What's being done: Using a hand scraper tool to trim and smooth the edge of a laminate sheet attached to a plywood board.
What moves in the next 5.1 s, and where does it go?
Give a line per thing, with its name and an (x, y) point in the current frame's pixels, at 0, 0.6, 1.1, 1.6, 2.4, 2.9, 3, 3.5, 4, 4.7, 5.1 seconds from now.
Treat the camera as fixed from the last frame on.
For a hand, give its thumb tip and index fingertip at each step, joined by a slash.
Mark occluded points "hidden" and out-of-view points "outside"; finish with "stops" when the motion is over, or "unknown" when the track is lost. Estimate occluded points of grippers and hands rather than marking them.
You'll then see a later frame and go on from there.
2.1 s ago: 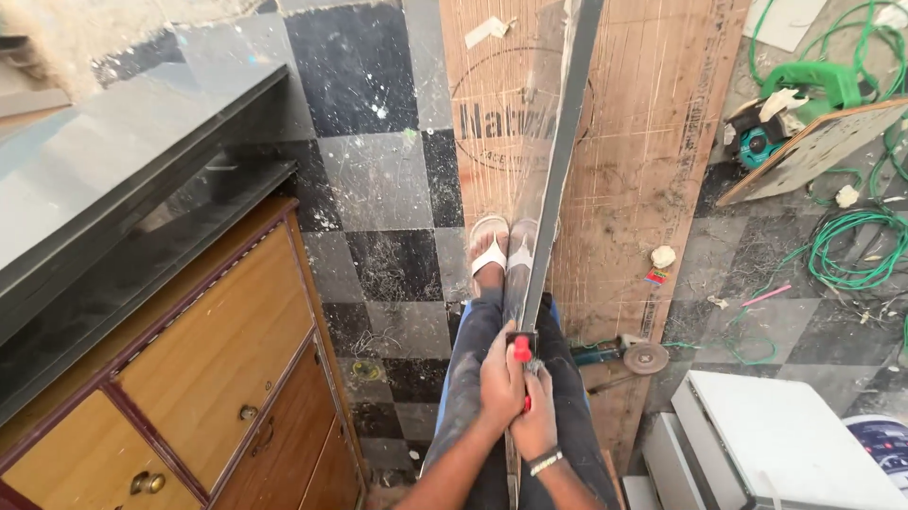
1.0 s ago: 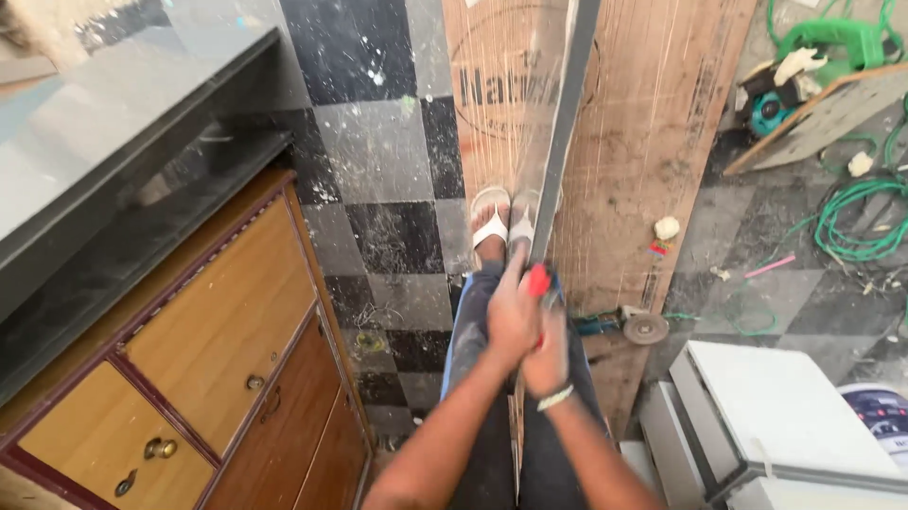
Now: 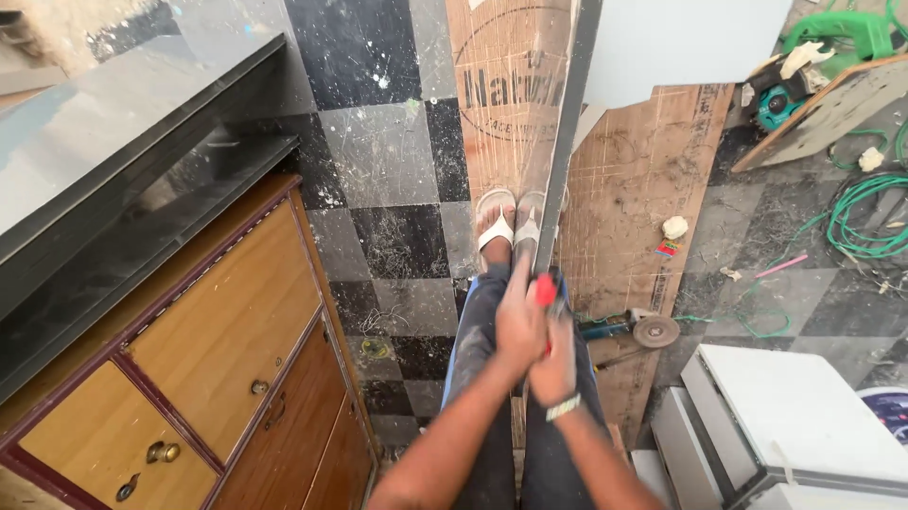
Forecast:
small hand plane with red knob and handle: (546, 306) (595, 100) (559, 245) (588, 133) (617, 4) (534, 354) (540, 335) (610, 23) (537, 341) (563, 192) (543, 304)
left hand: (534, 290)/(525, 260) (584, 88)/(578, 61) (546, 226)/(542, 199) (571, 120)/(571, 100) (599, 9)/(591, 1) (524, 331)/(516, 303) (528, 313)/(519, 284) (582, 4)/(579, 12) (526, 317)/(517, 287) (554, 177)/(542, 132) (534, 278)/(523, 245)
right hand: (525, 341)/(533, 312) (571, 165)/(593, 127) (537, 283)/(549, 255) (551, 186)/(566, 159) (564, 65)/(581, 46) (515, 373)/(529, 346) (518, 363)/(533, 337) (555, 95)/(581, 62) (518, 365)/(530, 338) (542, 239)/(550, 199) (523, 331)/(531, 302)

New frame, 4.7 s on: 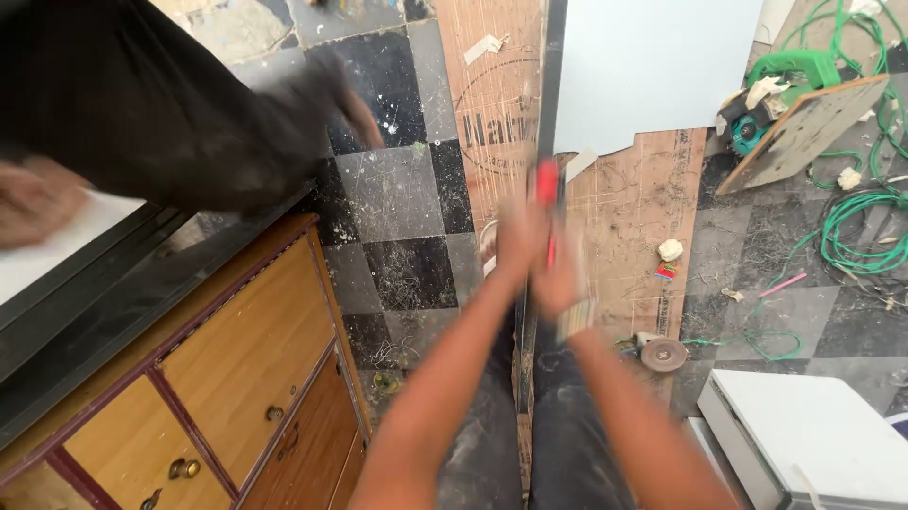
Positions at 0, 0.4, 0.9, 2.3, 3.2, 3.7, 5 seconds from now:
small hand plane with red knob and handle: (549, 203) (539, 308) (622, 17) outside outside hidden outside
grey laminated plywood board: (545, 142) (545, 142) hidden outside stops
left hand: (540, 190)/(528, 153) (528, 282)/(517, 254) unknown
right hand: (533, 245)/(538, 209) (522, 336)/(528, 308) (611, 46)/outside outside outside outside outside

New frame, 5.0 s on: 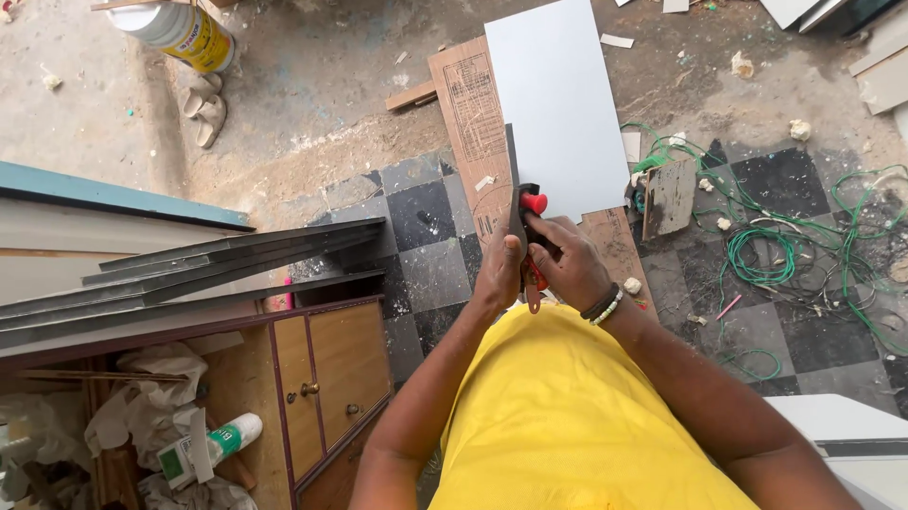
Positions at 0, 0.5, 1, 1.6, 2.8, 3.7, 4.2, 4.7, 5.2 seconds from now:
small hand plane with red knob and handle: (526, 241) (523, 247) (490, 249) (551, 258) (643, 357) outside outside outside outside
grey laminated plywood board: (511, 167) (511, 167) (511, 167) (511, 167) (530, 244) (592, 353) (600, 437) (563, 432) (558, 424)
left hand: (509, 244)/(522, 202) (504, 246)/(522, 207) (453, 237)/(502, 240) (540, 245)/(524, 228) (523, 252)/(515, 255) (577, 352)/(568, 345) (564, 442)/(566, 425) (529, 445)/(545, 439) (542, 441)/(545, 441)
right hand: (533, 246)/(531, 216) (528, 254)/(532, 247) unknown

